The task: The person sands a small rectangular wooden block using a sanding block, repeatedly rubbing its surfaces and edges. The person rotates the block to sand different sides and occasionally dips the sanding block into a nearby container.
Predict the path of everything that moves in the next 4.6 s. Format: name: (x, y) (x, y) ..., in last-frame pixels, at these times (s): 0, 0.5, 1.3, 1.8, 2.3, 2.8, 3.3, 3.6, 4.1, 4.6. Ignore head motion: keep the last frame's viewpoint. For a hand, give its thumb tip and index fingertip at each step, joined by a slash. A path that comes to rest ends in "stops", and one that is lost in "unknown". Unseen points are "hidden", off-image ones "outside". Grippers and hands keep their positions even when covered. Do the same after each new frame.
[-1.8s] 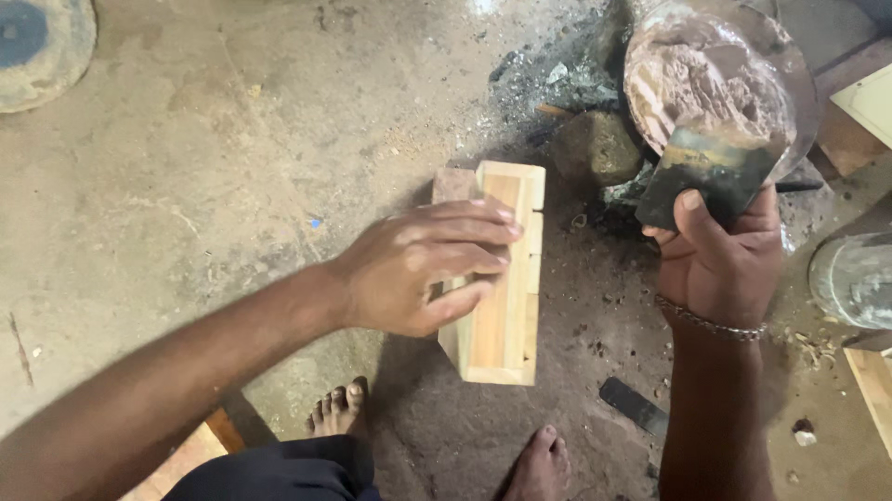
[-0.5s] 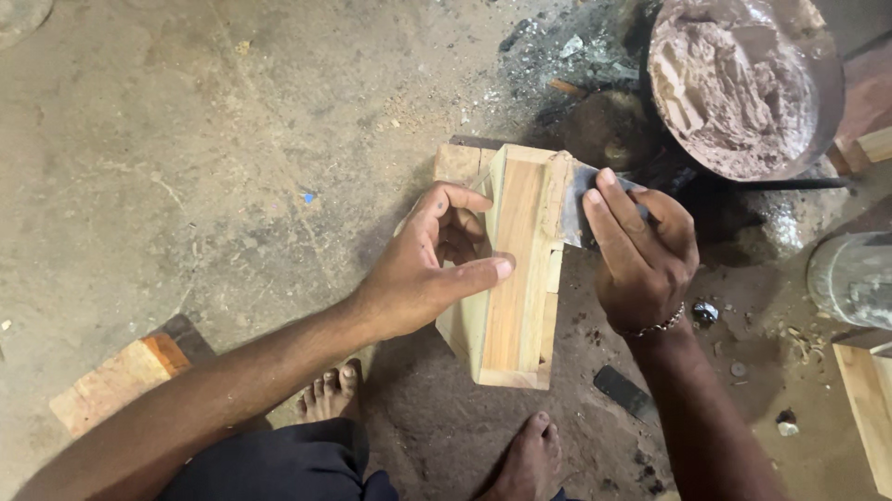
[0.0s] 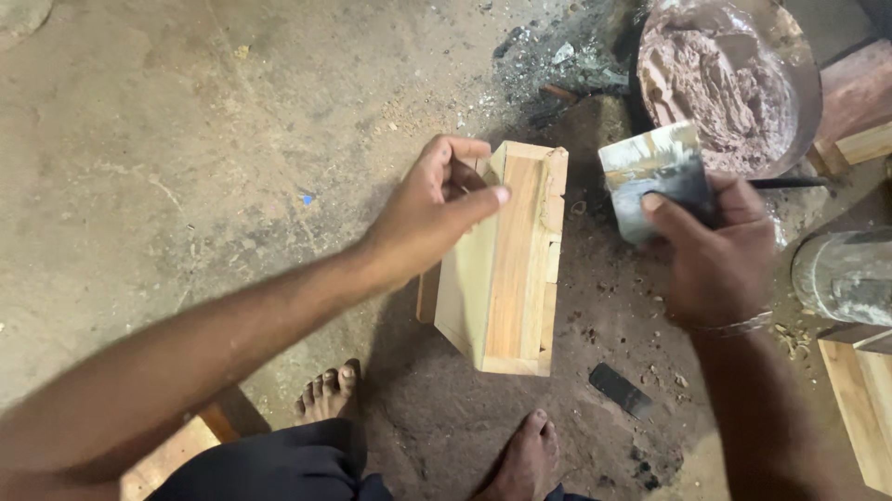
flat metal putty scraper: (655, 181) (593, 146) (576, 236) (649, 305) (572, 354) (581, 308) (615, 371) (598, 207) (602, 208) (557, 377)
left hand: (505, 202)/(489, 157) (515, 159)/(520, 154) stops
right hand: (661, 204)/(668, 192) (642, 147)/(621, 132) (608, 250)/(571, 227) (662, 323)/(662, 298) (577, 406)/(570, 375) (641, 349)/(615, 324) (655, 375)/(636, 347) (626, 229)/(616, 215) (656, 234)/(633, 225) (573, 427)/(564, 398)

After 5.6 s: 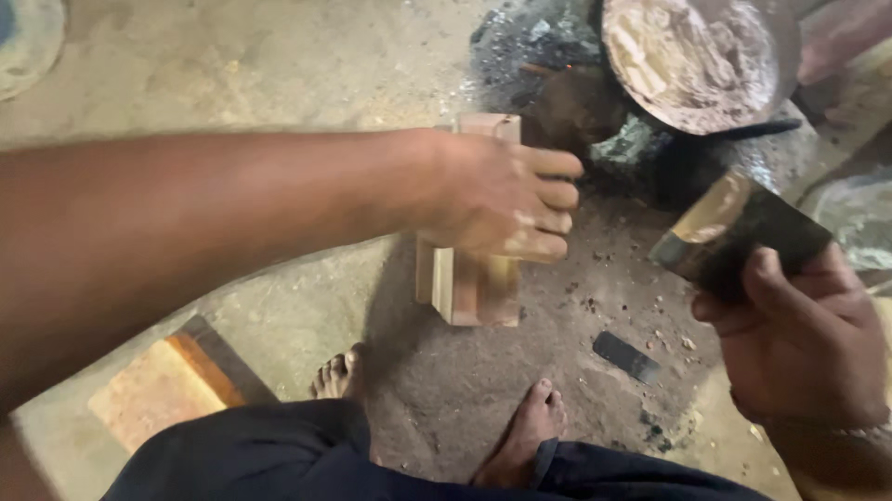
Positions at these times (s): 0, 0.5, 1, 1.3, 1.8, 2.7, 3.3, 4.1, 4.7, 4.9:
wooden box with cream panel: (477, 262) (491, 202) (466, 173) (452, 175) (459, 183) (487, 199) stops
flat metal putty scraper: (736, 239) (756, 237) (670, 233) (585, 147) (556, 192) (559, 134) (569, 196) (517, 209) (450, 301) (440, 294)
left hand: (467, 208)/(570, 248) (481, 232)/(461, 177) (456, 241)/(441, 106) (386, 291)/(362, 121) (406, 263)/(385, 189) (435, 276)/(401, 219) (425, 289)/(395, 212) (432, 285)/(403, 224) (438, 288)/(406, 225) (439, 288)/(405, 226)
right hand: (763, 260)/(755, 239) (781, 257)/(755, 236) (683, 250)/(704, 232) (604, 189)/(599, 164) (569, 211)/(562, 197) (576, 141)/(571, 127) (557, 206)/(575, 189) (527, 245)/(533, 229) (459, 330)/(453, 303) (429, 324)/(419, 299)

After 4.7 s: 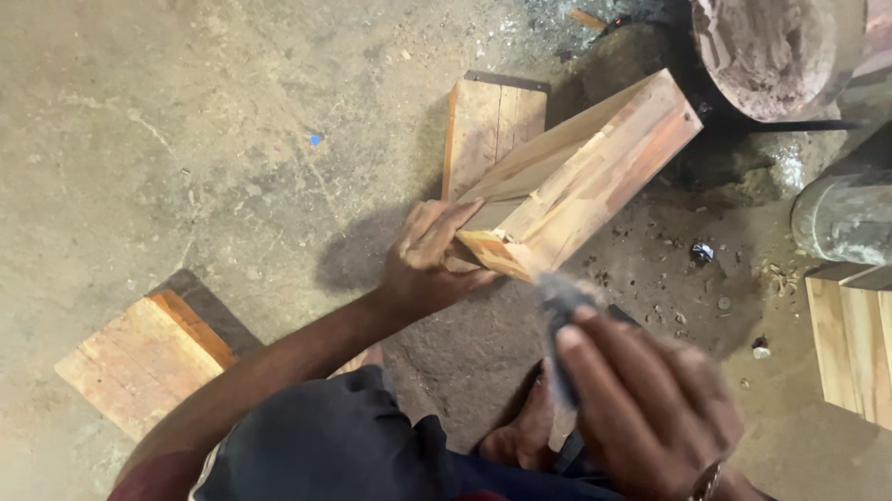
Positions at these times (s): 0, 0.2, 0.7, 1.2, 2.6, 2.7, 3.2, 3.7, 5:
wooden box with cream panel: (578, 178) (578, 180) (585, 181) (589, 184) (408, 137) (437, 123) (478, 207) (488, 207) (488, 207)
flat metal putty scraper: (564, 313) (556, 305) (565, 284) (751, 289) hidden hidden hidden (766, 295) (565, 221)
left hand: (495, 271)/(477, 200) (497, 271)/(476, 202) (497, 273)/(481, 201) (509, 282)/(480, 208) (349, 206)/(358, 155) (401, 188)/(382, 127) (491, 269)/(501, 240) (465, 264)/(459, 206) (334, 116)/(341, 130)
right hand: (567, 343)/(579, 320) (533, 333)/(535, 311) (570, 299)/(572, 268) (712, 293)/(693, 260) (565, 361)/(559, 365) (573, 371)/(567, 374) (680, 361)/(658, 351) (782, 317)/(756, 303) (564, 232)/(558, 223)

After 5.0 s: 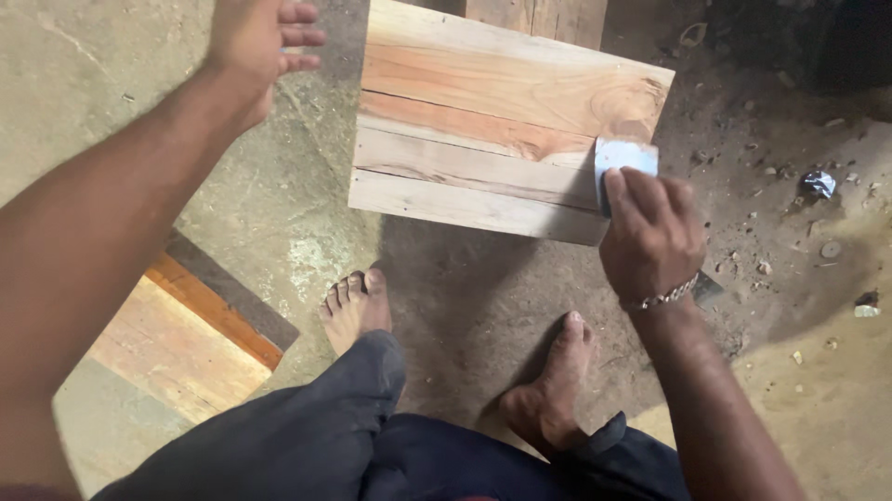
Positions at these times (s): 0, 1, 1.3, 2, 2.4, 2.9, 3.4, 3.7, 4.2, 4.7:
wooden box with cream panel: (505, 122) (505, 122) (505, 122) (505, 122) (505, 122) (505, 122) (511, 149) (520, 154) (461, 99) (425, 91)
flat metal putty scraper: (624, 170) (542, 183) (503, 183) (440, 152) (399, 143) (379, 189) (568, 172) (641, 183) (741, 167) (570, 198)
left hand: outside (416, 343)/(390, 343) (417, 337)/(395, 336) (412, 339)/(390, 343) (413, 340)/(389, 345) (388, 307)/(375, 308) (387, 26)/(390, 51) (418, 70)/(402, 88) (374, 229)/(372, 208) (386, 168)/(360, 170)
right hand: (620, 186)/(613, 172) (540, 191)/(531, 166) (501, 188)/(493, 162) (438, 184)/(429, 153) (400, 175)/(383, 142) (383, 197)/(368, 168) (588, 169)/(588, 154) (664, 187)/(666, 165) (775, 180)/(780, 158) (570, 192)/(567, 185)

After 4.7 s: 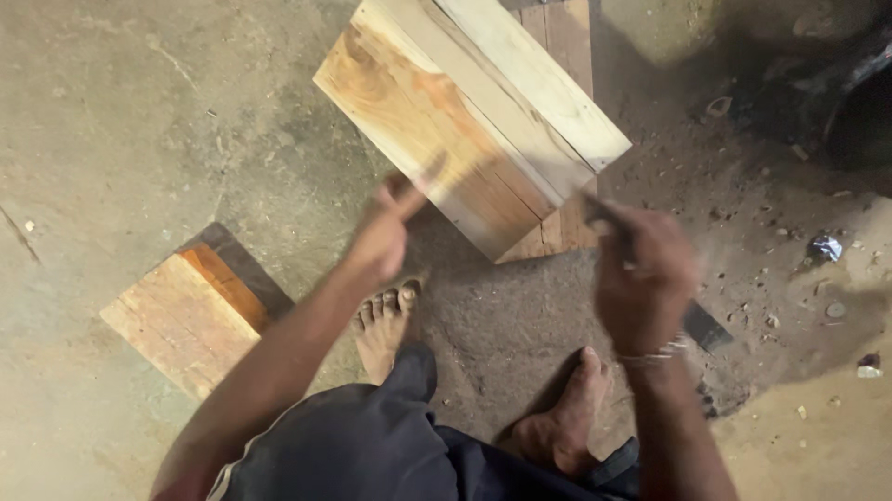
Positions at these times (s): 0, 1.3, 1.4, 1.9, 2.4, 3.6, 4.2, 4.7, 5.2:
wooden box with cream panel: (471, 118) (517, 137) (519, 137) (520, 139) (531, 133) (517, 161) (518, 159) (523, 157) (518, 150)
flat metal putty scraper: (605, 218) (613, 213) (615, 225) (658, 210) (452, 170) outside outside outside outside
left hand: (430, 182)/(399, 183) (459, 206)/(449, 181) (460, 206)/(451, 181) (467, 213)/(456, 186) (369, 193)/(419, 172) (426, 212)/(423, 186) (430, 206)/(417, 178) stops
right hand: (605, 213)/(603, 208) (613, 239)/(609, 221) (612, 233)/(613, 220) (664, 238)/(661, 222) (447, 199)/(456, 167) outside outside outside unknown

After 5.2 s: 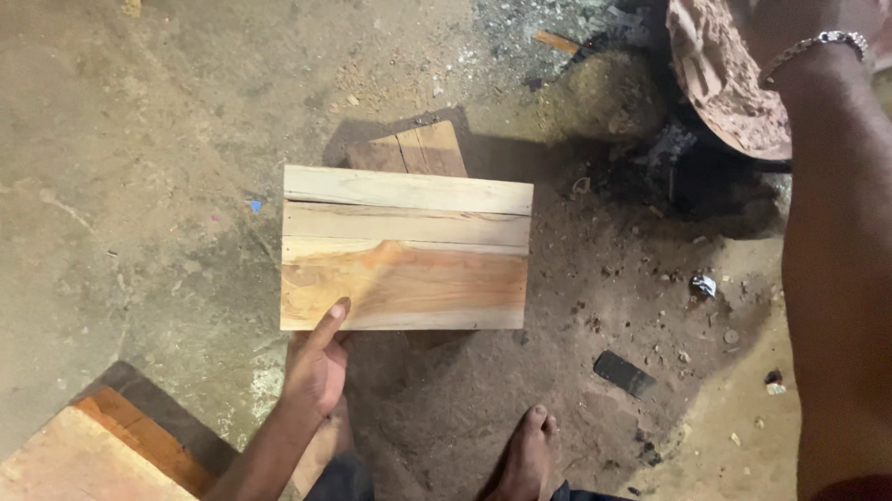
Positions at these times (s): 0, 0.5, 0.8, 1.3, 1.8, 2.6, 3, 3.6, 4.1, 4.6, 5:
wooden box with cream panel: (406, 250) (406, 250) (419, 233) (419, 234) (418, 234) (416, 232) (427, 239) (436, 237) (448, 239) (456, 244) (470, 237)
flat metal putty scraper: (788, 77) (786, 21) (824, 46) (584, 223) (519, 217) (483, 223) (451, 229) (402, 228) (380, 247) (355, 238) (348, 234)
left hand: (338, 312)/(329, 286) (342, 311)/(332, 287) (347, 304)/(347, 284) (352, 303)/(343, 278) (350, 301)/(342, 272) (353, 304)/(342, 272) (369, 313)/(361, 284) (382, 315)/(374, 293) (394, 320)/(389, 292) (401, 324)/(397, 292) (399, 328)/(401, 314)

